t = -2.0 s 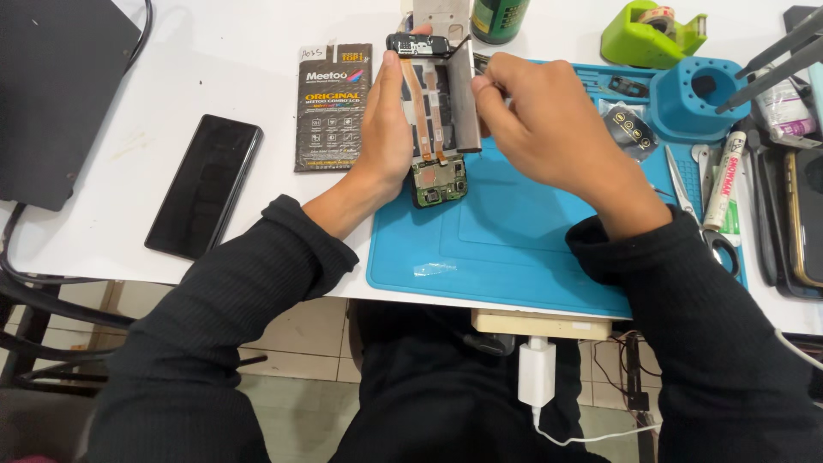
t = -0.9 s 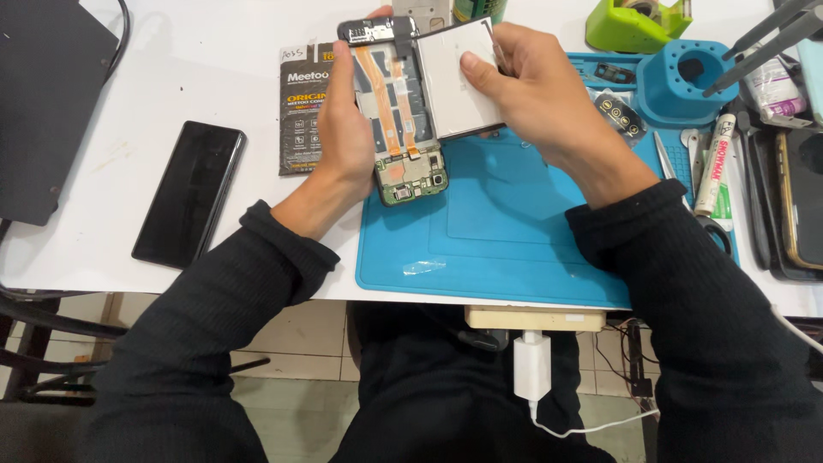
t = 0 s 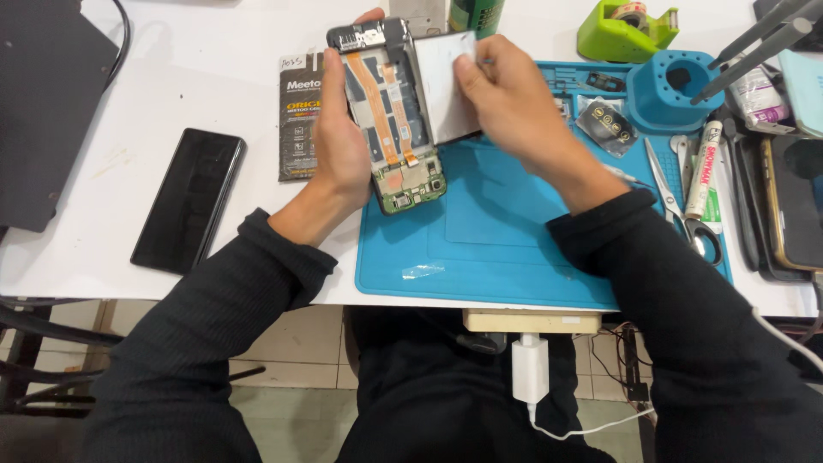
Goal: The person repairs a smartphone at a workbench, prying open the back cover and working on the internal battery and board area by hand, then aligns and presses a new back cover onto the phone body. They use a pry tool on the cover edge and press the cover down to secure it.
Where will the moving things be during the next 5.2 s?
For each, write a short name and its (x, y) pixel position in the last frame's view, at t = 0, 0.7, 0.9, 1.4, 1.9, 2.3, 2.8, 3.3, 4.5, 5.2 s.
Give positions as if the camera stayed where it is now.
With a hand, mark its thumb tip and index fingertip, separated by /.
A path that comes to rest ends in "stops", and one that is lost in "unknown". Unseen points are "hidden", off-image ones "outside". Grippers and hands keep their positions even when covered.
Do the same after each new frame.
opened smartphone body with green board: (387, 116) (343, 92) (349, 91) (361, 96) (351, 57) (424, 69) (438, 141) (418, 115) (400, 110) (405, 96)
flat white phone battery: (450, 86) (501, 55) (494, 68) (464, 83) (477, 85) stops
thin metal pry tool: hidden hidden hidden hidden hidden (542, 70) (509, 49) (460, 113) hidden hidden
left hand: (327, 52)/(379, 19) (271, 34)/(359, 21) (280, 27)/(373, 20) (289, 27)/outside (263, 23)/outside (242, 44)/(394, 11) (382, 74)/(487, 103) (361, 64)/(457, 94) (360, 87)/(433, 76) (352, 74)/(430, 57)
right hand: (456, 53)/(454, 63) (491, 90)/(520, 26) (473, 100)/(495, 34) (442, 113)/(455, 44) (443, 82)/(439, 102) (510, 17)/(490, 11) (465, 47)/(459, 34) (434, 108)/(442, 95) (400, 125)/(414, 124) (392, 110)/(407, 115)

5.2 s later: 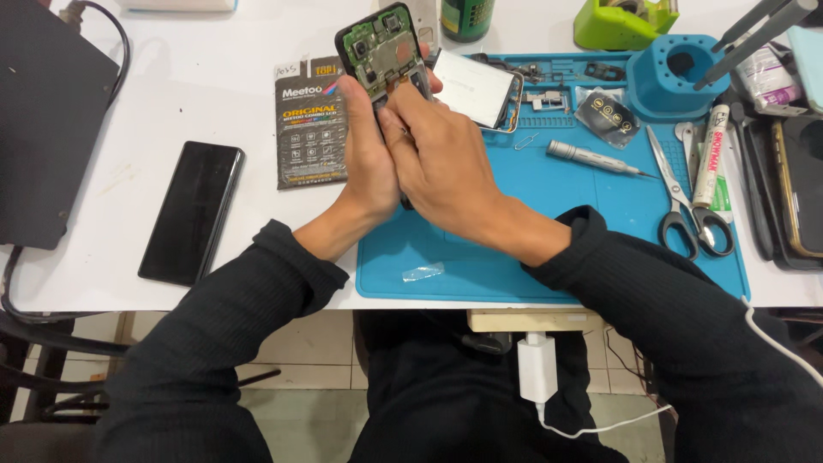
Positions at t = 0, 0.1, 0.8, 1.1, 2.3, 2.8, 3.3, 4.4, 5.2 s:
opened smartphone body with green board: (396, 103) (397, 105) (383, 99) (367, 94) (359, 87) (354, 89) (237, 37) (348, 83) (355, 87)
thin metal pry tool: hidden hidden hidden hidden (431, 194) (450, 187) (440, 185) (399, 210) (399, 210)
left hand: (341, 83)/(421, 61) (346, 82)/(421, 63) (321, 66)/(410, 41) (297, 59)/(392, 43) (285, 47)/(392, 28) (285, 49)/(381, 25) (99, 37)/outside (279, 55)/(371, 26) (292, 55)/(371, 27)
right hand: (383, 118)/(399, 122) (390, 122)/(403, 124) (400, 112)/(410, 130) (387, 180)/(389, 154) (405, 196)/(408, 189) (414, 208)/(406, 199) (400, 229)/(410, 202) (388, 190)/(378, 166) (375, 179)/(387, 153)

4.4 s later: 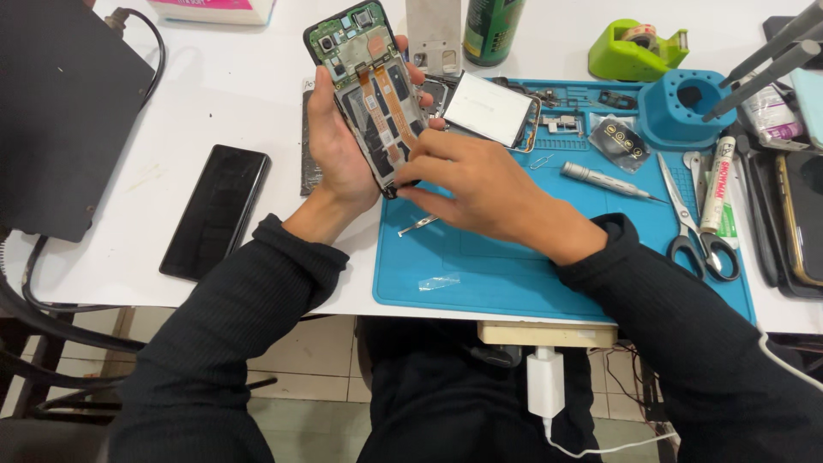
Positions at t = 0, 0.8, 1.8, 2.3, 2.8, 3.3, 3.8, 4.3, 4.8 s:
opened smartphone body with green board: (374, 99) (380, 103) (412, 110) (424, 116) (421, 127) (412, 121) (425, 132) (440, 144) (419, 131)
left hand: (313, 71)/(399, 48) (324, 71)/(398, 49) (359, 74)/(444, 62) (376, 84)/(460, 75) (381, 79)/(451, 85) (365, 81)/(441, 75) (377, 87)/(455, 87) (405, 100)/(475, 103) (373, 85)/(450, 90)
right hand: (406, 201)/(399, 178) (395, 190)/(407, 166) (400, 188)/(413, 173) (412, 194)/(427, 184) (407, 174)/(434, 180) (406, 189)/(418, 185) (418, 193)/(427, 190) (441, 200)/(452, 199) (419, 204)/(458, 172)

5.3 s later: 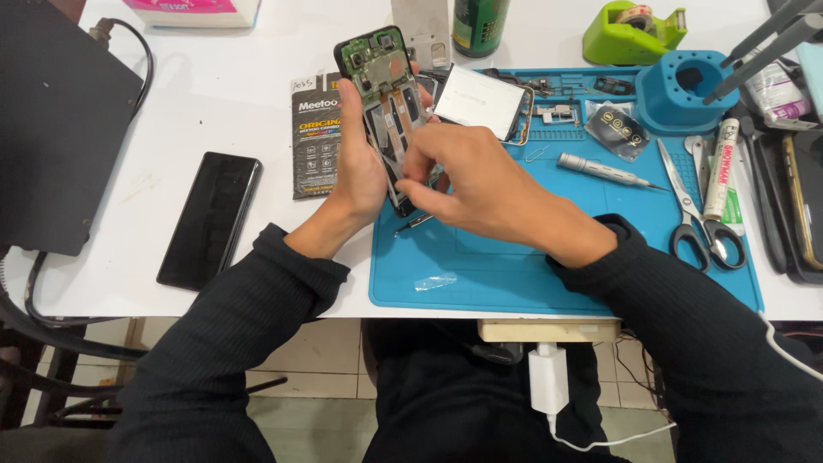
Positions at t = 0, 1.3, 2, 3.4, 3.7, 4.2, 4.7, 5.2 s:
opened smartphone body with green board: (391, 120) (403, 123) (372, 112) (370, 106) (375, 116) (422, 147) (410, 143) (403, 139)
left hand: (338, 80)/(413, 68) (345, 90)/(432, 76) (318, 88)/(399, 56) (392, 98)/(384, 45) (309, 73)/(399, 59) (376, 99)/(445, 108) (363, 91)/(444, 83) (354, 88)/(436, 83)
right hand: (406, 188)/(413, 170) (414, 177)/(425, 173) (431, 146)/(442, 152) (437, 121)/(466, 133) (432, 130)/(430, 114) (428, 131)/(429, 118) (425, 149)/(426, 140) (435, 165)/(418, 151)

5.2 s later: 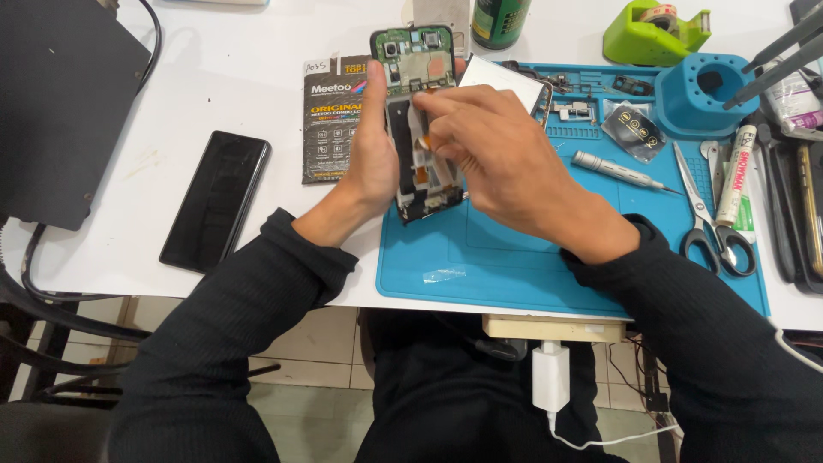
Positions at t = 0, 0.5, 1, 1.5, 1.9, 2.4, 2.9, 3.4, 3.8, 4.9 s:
opened smartphone body with green board: (418, 122) (398, 100) (401, 102) (385, 94) (398, 104) (407, 107) (379, 87) (381, 81) (368, 76) (364, 79)
left hand: (370, 64)/(456, 64) (343, 43)/(430, 40) (348, 43)/(433, 39) (323, 35)/(419, 28) (341, 46)/(433, 38) (349, 49)/(442, 40) (312, 37)/(414, 19) (308, 36)/(408, 11) (282, 42)/(397, 1) (285, 85)/(393, 19)
right hand: (452, 152)/(436, 135) (437, 174)/(426, 162) (448, 187)/(440, 180) (435, 198)/(428, 147) (429, 171)/(408, 143) (442, 155)/(424, 147) (432, 172)/(424, 160) (421, 196)/(405, 145) (420, 188)/(411, 155) (424, 189)/(414, 152)

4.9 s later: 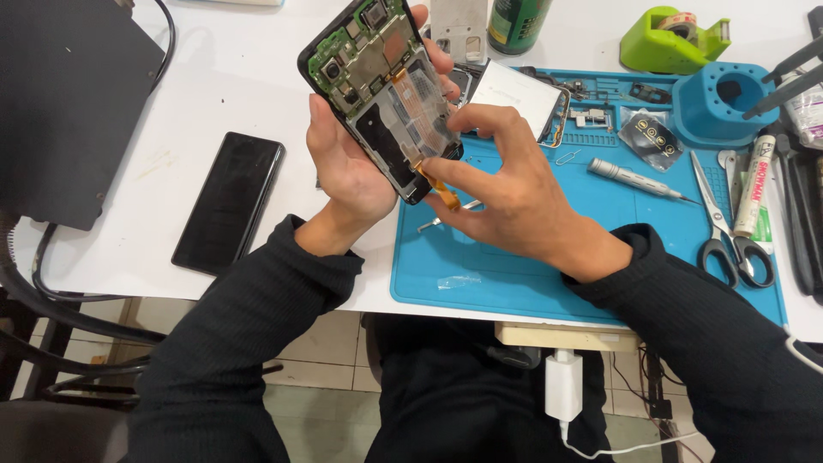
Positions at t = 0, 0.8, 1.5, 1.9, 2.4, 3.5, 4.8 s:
opened smartphone body with green board: (383, 95) (382, 96) (425, 75) (426, 79) (387, 91) (410, 110) (373, 66)
left hand: (306, 100)/(412, 36) (294, 76)/(395, 29) (438, 98)/(404, 27) (431, 84)/(412, 29) (379, 75)/(402, 18) (448, 198)/(445, 71) (398, 108)/(404, 14)
right hand: (437, 201)/(429, 166) (424, 208)/(426, 161) (469, 174)/(454, 129) (465, 173)/(453, 130) (434, 201)/(452, 107) (470, 153)/(447, 122) (461, 158)/(465, 141)

